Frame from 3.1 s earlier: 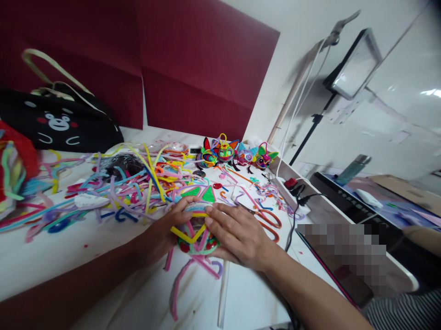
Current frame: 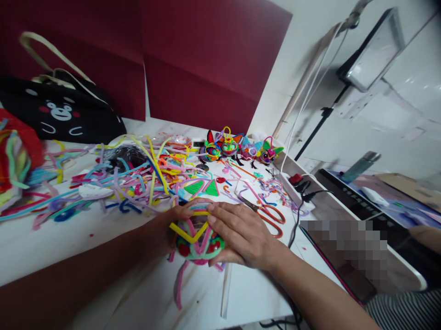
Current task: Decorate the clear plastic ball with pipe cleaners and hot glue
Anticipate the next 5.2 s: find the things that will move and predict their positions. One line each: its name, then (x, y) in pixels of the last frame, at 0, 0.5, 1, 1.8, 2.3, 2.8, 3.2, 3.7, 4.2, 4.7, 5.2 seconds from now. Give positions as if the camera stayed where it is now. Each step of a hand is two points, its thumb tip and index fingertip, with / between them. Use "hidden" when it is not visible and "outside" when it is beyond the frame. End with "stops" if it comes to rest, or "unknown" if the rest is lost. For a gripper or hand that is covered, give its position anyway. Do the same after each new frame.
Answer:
right hand: (209, 270)/(208, 223) (207, 271)/(207, 225) (206, 270)/(206, 225) (206, 257)/(207, 222) (206, 254)/(206, 222) (205, 255)/(207, 222) (205, 257)/(204, 220) (206, 256)/(206, 220) (205, 264)/(203, 219) (205, 262)/(206, 221) (205, 266)/(205, 220)

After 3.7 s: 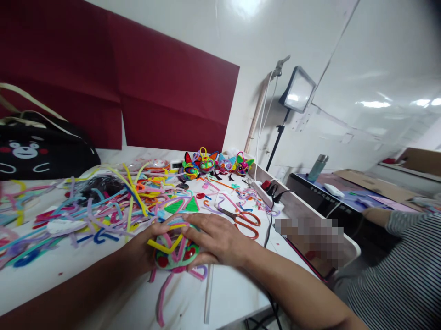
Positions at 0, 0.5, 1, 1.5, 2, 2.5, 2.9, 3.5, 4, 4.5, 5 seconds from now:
right hand: (185, 266)/(183, 232) (185, 274)/(181, 231) (184, 271)/(183, 232) (185, 275)/(182, 232) stops

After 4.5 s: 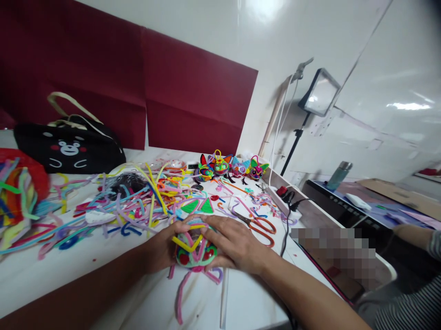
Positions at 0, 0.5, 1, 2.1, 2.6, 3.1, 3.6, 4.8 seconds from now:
clear plastic ball decorated with pipe cleaners: (195, 243) (195, 243) (197, 241) (197, 243) (197, 244) (196, 246) (198, 234) (194, 222)
yellow hot glue gun: hidden hidden hidden hidden hidden hidden (227, 239) (234, 247)
right hand: (205, 277)/(201, 233) (207, 274)/(201, 233) (208, 270)/(204, 231) (210, 272)/(204, 233) (210, 270)/(205, 234) (211, 269)/(204, 232) (210, 261)/(206, 217) (248, 264)/(242, 251)

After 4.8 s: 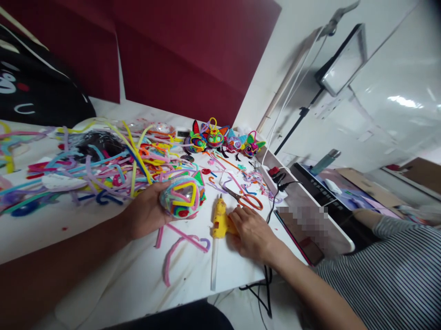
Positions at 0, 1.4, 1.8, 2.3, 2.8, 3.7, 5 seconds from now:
clear plastic ball decorated with pipe cleaners: (183, 196) (185, 205) stops
yellow hot glue gun: (221, 221) (225, 247) (223, 243) (223, 242) (231, 243) (240, 248) (232, 241)
left hand: (175, 183)/(191, 179) (181, 192)/(190, 183) (180, 194)/(188, 186) stops
right hand: (233, 236)/(229, 225) (225, 268)/(218, 245) (221, 264)/(216, 246) (224, 254)/(218, 244) (233, 253)/(223, 246) (244, 254)/(233, 251) (235, 255)/(224, 245)

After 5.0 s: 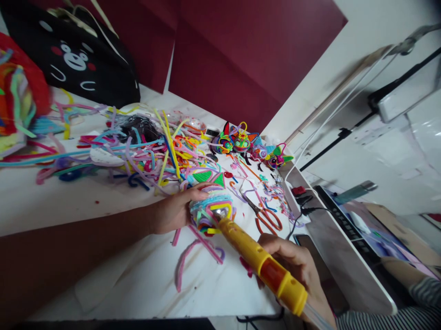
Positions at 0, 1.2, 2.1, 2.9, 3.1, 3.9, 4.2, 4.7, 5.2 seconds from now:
yellow hot glue gun: (263, 262) (271, 271) (261, 258) (272, 272) (273, 272) (257, 263) (259, 264) (255, 264) (273, 262)
right hand: (275, 286)/(255, 266) (281, 286)/(264, 277) (271, 286)/(255, 268) (281, 288)/(265, 280) (283, 288)/(265, 276) (265, 285)/(252, 267) (265, 282)/(256, 269) (268, 283)/(254, 269) (275, 285)/(264, 267)

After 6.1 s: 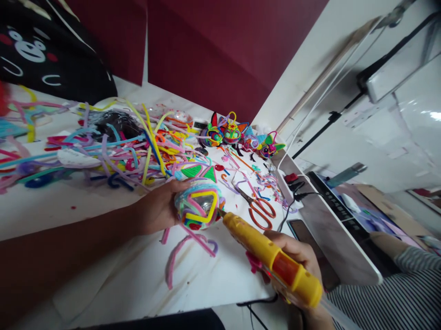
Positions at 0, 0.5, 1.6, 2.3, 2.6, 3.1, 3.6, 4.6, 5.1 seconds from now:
yellow hot glue gun: (273, 258) (262, 264) (266, 275) (236, 225) (233, 227) (233, 207) stops
left hand: (196, 183)/(208, 181) (196, 181)/(213, 186) (192, 182)/(208, 186) (189, 177)/(206, 178) (193, 179)/(205, 176) (196, 185)/(208, 172) (198, 187)/(207, 174) (200, 194)/(204, 176) (202, 195)/(204, 178)
right hand: (277, 270)/(261, 262) (263, 288)/(255, 270) (269, 292)/(257, 273) (241, 236)/(242, 223) (232, 238)/(234, 225) (209, 227)/(206, 219) (206, 233)/(199, 227) (209, 227)/(205, 230) (208, 225)/(203, 227)

